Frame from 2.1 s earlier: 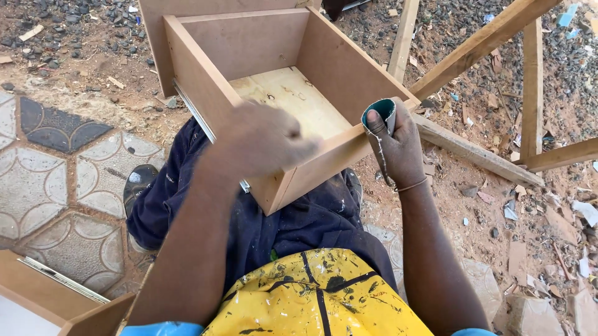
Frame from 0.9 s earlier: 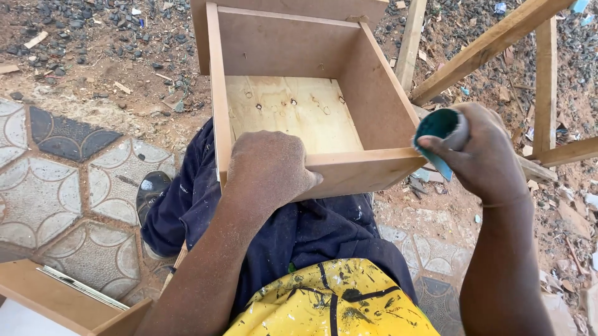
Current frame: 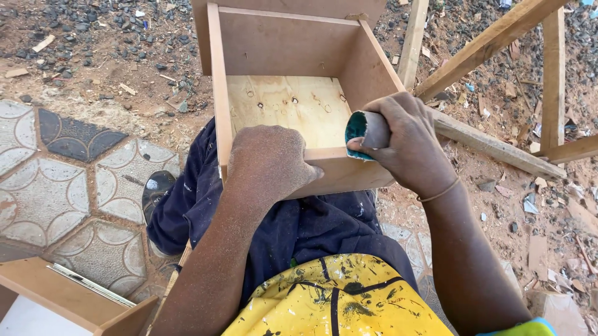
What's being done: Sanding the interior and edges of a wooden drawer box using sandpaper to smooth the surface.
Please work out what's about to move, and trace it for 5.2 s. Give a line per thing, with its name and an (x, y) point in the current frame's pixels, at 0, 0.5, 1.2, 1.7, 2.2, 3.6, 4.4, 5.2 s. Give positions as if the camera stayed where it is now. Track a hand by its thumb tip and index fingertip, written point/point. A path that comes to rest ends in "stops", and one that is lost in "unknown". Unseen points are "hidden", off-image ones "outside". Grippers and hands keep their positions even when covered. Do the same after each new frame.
folded teal-backed sandpaper: (367, 133) (362, 145) (339, 165) (336, 166) (396, 146) (414, 124) (439, 135) (338, 153)
left hand: (315, 172)/(288, 156) (314, 166)/(292, 153) (314, 161)/(288, 157) (320, 164)/(289, 159) (321, 169)/(286, 155) (320, 175)/(291, 167) (312, 174)/(300, 165) (334, 119)/(306, 130)
right hand: (345, 150)/(364, 119) (334, 176)/(363, 114) (353, 165)/(335, 136) (358, 170)/(332, 138) (400, 150)/(385, 118) (399, 142)/(404, 111) (424, 148)/(429, 120) (321, 145)/(315, 148)

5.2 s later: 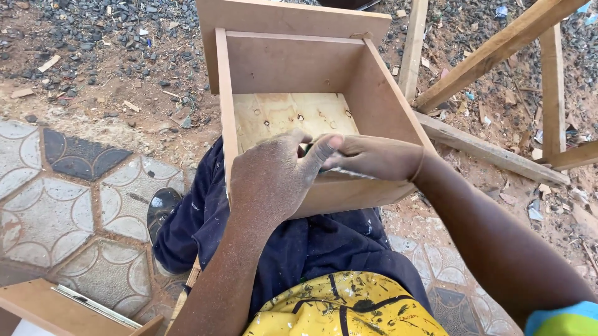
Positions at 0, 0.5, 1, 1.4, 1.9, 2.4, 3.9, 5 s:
wooden drawer box: (306, 113) (297, 113) (304, 108) (325, 106) (315, 105) (314, 107) (307, 108) (317, 117)
folded teal-backed sandpaper: (341, 168) (414, 156) (432, 150) (338, 163) (449, 158) (422, 159) (387, 152) (323, 167)
left hand: (336, 138)/(308, 147) (335, 137)/(299, 188) (337, 135)/(303, 183) (338, 142)/(311, 182) (330, 196)/(306, 189) (332, 198)/(307, 198) (323, 182)/(311, 171) (327, 125)/(297, 109)
right hand: (324, 160)/(317, 163) (405, 143)/(419, 146) (423, 140)/(439, 135) (323, 171)/(338, 139) (435, 174)/(449, 143) (401, 176)/(417, 144) (369, 168)/(382, 135) (315, 161)/(319, 165)

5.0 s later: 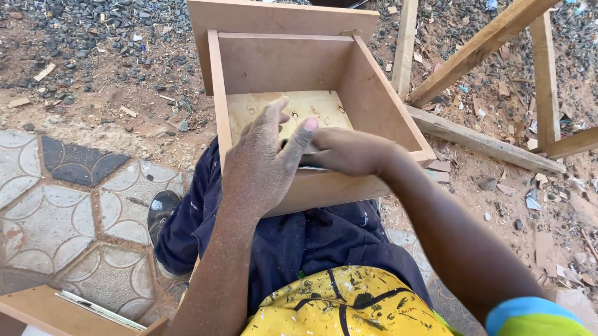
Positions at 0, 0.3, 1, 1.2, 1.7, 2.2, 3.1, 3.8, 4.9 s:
wooden drawer box: (301, 112) (296, 110) (315, 103) (316, 105) (308, 104) (327, 109) (347, 111) (356, 123) (331, 100)
folded teal-backed sandpaper: (313, 162) (328, 149) (374, 144) (446, 159) (408, 167) (426, 170) (434, 164) (447, 168) (419, 139)
left hand: (310, 119)/(282, 105) (315, 123)/(286, 110) (337, 156)/(323, 150) (326, 149)/(322, 154) (380, 153)/(347, 146) (391, 155)/(357, 149) (390, 185)/(386, 183) (379, 194)/(362, 195) (362, 177)/(341, 174)
right hand: (304, 157)/(309, 161) (322, 164)/(326, 144) (357, 146)/(381, 124) (428, 158)/(455, 152) (389, 170)/(416, 161) (405, 167)/(437, 157) (426, 156)/(449, 153) (448, 158)/(458, 154) (412, 129)/(431, 119)

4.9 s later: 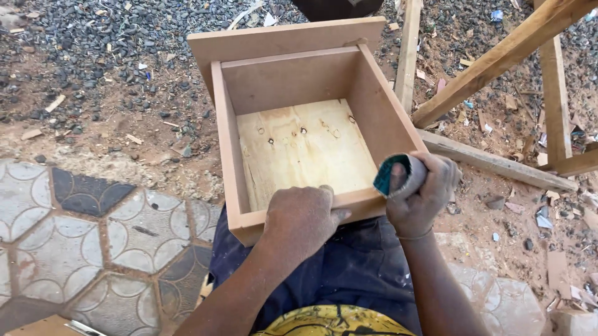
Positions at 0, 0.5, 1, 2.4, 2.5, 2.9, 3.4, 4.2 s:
wooden drawer box: (306, 131) (283, 141) (280, 145) (261, 142) (260, 141) (256, 150) (268, 142) (259, 160)
folded teal-backed sandpaper: (400, 175) (364, 182) (379, 188) (379, 184) (380, 181) (375, 191) (392, 191) (391, 203)
left hand: (340, 212)/(319, 207) (320, 216)/(310, 218) (328, 214)/(316, 222) (322, 206)/(305, 200) (323, 207)/(306, 201) (321, 212)/(309, 207) (311, 217)/(301, 214) (325, 227)/(306, 227)
right hand: (391, 164)/(413, 153) (361, 194)/(369, 169) (370, 190)/(393, 173) (373, 204)/(380, 162) (374, 198)/(383, 161) (370, 204)/(370, 178) (371, 195)/(393, 172) (372, 204)/(389, 183)

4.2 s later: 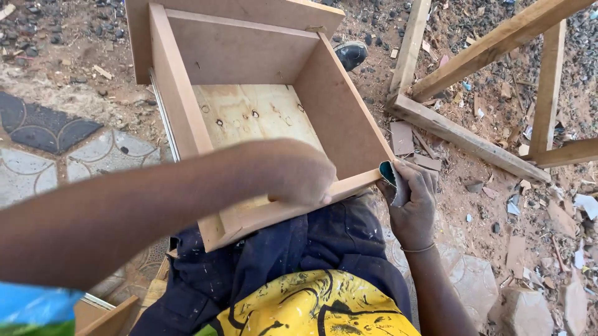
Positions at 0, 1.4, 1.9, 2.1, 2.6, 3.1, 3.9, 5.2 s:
wooden drawer box: (260, 117) (257, 106) (257, 104) (259, 103) (260, 104) (266, 111) (257, 111) (259, 114)
folded teal-backed sandpaper: (393, 182) (406, 179) (417, 192) (421, 178) (418, 152) (410, 147) (417, 184) (421, 172)
left hand: (323, 199)/(302, 196) (329, 191)/(307, 211) (331, 222)/(309, 219) (338, 217)/(309, 219) (337, 206)/(305, 222) (361, 151)/(357, 153) (387, 129)/(387, 113) (380, 134)/(382, 115)
right hand: (373, 181)/(395, 161) (390, 170)/(385, 164) (415, 173)/(388, 172) (406, 164)/(401, 165) (426, 141)/(416, 156) (386, 150)/(401, 134) (442, 158)/(427, 170) (398, 162)/(419, 169)

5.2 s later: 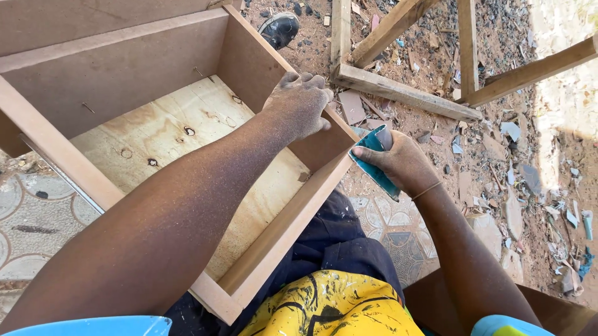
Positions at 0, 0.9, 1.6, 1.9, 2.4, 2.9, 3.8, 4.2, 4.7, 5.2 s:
folded teal-backed sandpaper: (374, 157) (366, 167) (350, 135) (264, 234) (371, 154) (370, 157) (387, 135) (360, 140) (346, 170) (330, 184)
left hand: (324, 126)/(321, 104) (331, 125)/(320, 97) (337, 79)/(318, 95) (332, 60)/(329, 78) (328, 114)/(322, 100) (328, 129)/(321, 93) (327, 125)/(317, 98) (323, 118)/(322, 106) (324, 116)/(321, 108) (333, 122)/(322, 107)
right hand: (349, 154)/(371, 153) (335, 160)/(367, 156) (347, 127)/(349, 112) (253, 234)/(245, 237) (357, 163)/(369, 126) (350, 150)/(369, 150) (367, 126)/(402, 111) (344, 143)/(356, 124) (326, 168)/(325, 161) (311, 186)/(327, 153)

